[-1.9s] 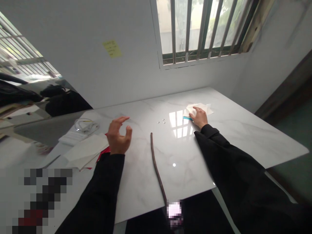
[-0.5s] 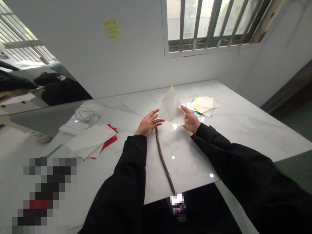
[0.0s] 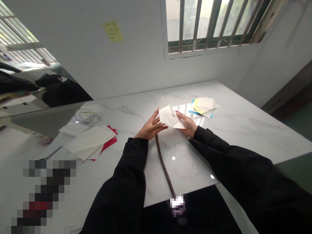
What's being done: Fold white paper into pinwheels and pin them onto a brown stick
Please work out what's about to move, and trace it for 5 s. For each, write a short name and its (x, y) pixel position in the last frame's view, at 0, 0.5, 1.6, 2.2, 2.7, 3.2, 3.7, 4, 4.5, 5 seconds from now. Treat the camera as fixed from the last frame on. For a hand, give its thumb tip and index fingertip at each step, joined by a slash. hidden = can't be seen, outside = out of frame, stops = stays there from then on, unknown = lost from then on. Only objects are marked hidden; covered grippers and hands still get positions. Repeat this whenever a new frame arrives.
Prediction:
creased white paper square: (170, 117) (163, 116) (165, 122) (166, 121) (164, 121) (163, 122) (164, 122) stops
left hand: (165, 125)/(164, 108) (152, 111)/(157, 109) (166, 122)/(166, 118) (161, 115)/(162, 117) (159, 113)/(160, 116) (162, 114)/(162, 118) (154, 110)/(162, 115) (154, 110)/(162, 114) (162, 116)/(163, 117) (165, 120)/(164, 120)
right hand: (176, 114)/(174, 111) (170, 118)/(171, 118) (168, 121)/(169, 123) (168, 120)/(167, 121) (170, 114)/(171, 125) (170, 116)/(172, 128) (168, 119)/(172, 127) (169, 117)/(175, 125) stops

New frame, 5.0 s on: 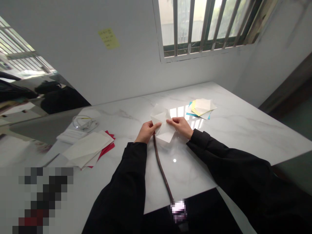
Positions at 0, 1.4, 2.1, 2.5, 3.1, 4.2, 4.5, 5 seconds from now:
creased white paper square: (163, 124) (166, 129) (165, 131) (165, 132) (164, 127) stops
left hand: (162, 123)/(162, 123) (158, 121)/(157, 119) (160, 121)/(158, 118) (160, 122)/(159, 118) (161, 122)/(162, 117) (163, 124)/(158, 115) (162, 122)/(159, 119) (160, 121)/(156, 113)
right hand: (166, 120)/(172, 127) (164, 125)/(165, 127) (165, 120)/(164, 125) (167, 117)/(167, 125) (167, 122)/(167, 122) (170, 117)/(169, 116) stops

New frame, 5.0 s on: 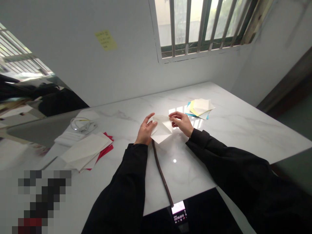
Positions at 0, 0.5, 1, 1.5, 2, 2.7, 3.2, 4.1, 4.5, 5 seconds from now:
left hand: (158, 122)/(155, 114) (158, 122)/(155, 121) (160, 123)/(157, 121) (158, 122)/(156, 116) (162, 127)/(159, 121) (161, 121)/(160, 123) (157, 118)/(156, 123) (160, 121)/(160, 124) stops
right hand: (170, 119)/(169, 118) (167, 121)/(166, 120) (165, 126)/(165, 122) (166, 123)/(166, 120) (167, 123)/(166, 116) (165, 127)/(164, 123) (164, 127)/(165, 127) (164, 122)/(165, 126) (165, 120)/(167, 127) (167, 116)/(169, 125)

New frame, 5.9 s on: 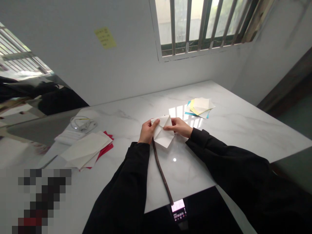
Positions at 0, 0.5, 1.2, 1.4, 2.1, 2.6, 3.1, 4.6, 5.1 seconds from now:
creased white paper square: (163, 131) (162, 131) (162, 131) (161, 131) (161, 130) (165, 125) (169, 117) (163, 123) (155, 119)
left hand: (160, 119)/(161, 121) (163, 122)/(162, 120) (163, 122)/(161, 122) (163, 122)/(161, 122) (161, 121)/(159, 121) (159, 119)/(158, 117) (164, 124)/(161, 121) (164, 122)/(163, 122) (157, 118)/(156, 119)
right hand: (163, 129)/(162, 125) (165, 120)/(165, 123) (169, 115)/(170, 120) (169, 115)/(169, 120) (163, 122)/(165, 127) (166, 119)/(167, 121) (170, 114)/(172, 117) (164, 122)/(165, 123) (162, 126)/(168, 130)

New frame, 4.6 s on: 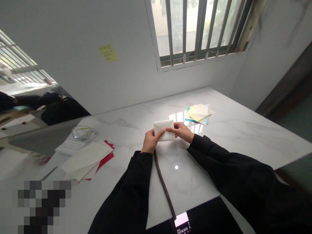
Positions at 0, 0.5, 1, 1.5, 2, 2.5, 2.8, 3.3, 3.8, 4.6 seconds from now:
creased white paper square: (164, 131) (157, 127) (157, 127) (157, 127) (158, 128) stops
left hand: (165, 130)/(164, 129) (158, 126)/(157, 127) (157, 125)/(156, 126) (158, 126)/(157, 126) (157, 124)/(157, 125) (157, 124)/(157, 125) (158, 125)/(158, 125) (159, 126)/(158, 125) (160, 126)/(158, 125) (157, 124)/(159, 125)
right hand: (165, 129)/(166, 131) (164, 134)/(169, 138) (165, 131)/(167, 137) (165, 133)/(168, 136) (164, 135)/(169, 137) (164, 139)/(165, 137) (164, 139)/(166, 138) (164, 135)/(168, 137) stops

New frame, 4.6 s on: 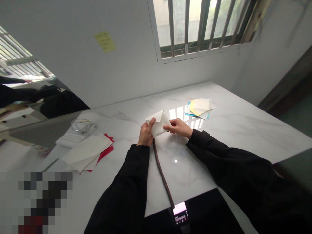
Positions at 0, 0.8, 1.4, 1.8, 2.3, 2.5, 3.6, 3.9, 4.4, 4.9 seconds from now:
creased white paper square: (158, 124) (158, 126) (159, 126) (162, 126) (163, 126) stops
left hand: (156, 118)/(158, 119) (156, 119)/(153, 121) (159, 123)/(155, 119) (161, 127)/(154, 114) (161, 123)/(159, 116) (162, 124)/(150, 111) (164, 127)/(163, 126) stops
right hand: (163, 128)/(166, 130) (162, 135)/(163, 133) (162, 130)/(165, 131) (164, 124)/(165, 126) (165, 123)/(164, 124) (165, 123)/(164, 124) (165, 123)/(165, 125) (164, 124)/(165, 125) (163, 127)/(166, 129) (164, 125)/(166, 128)

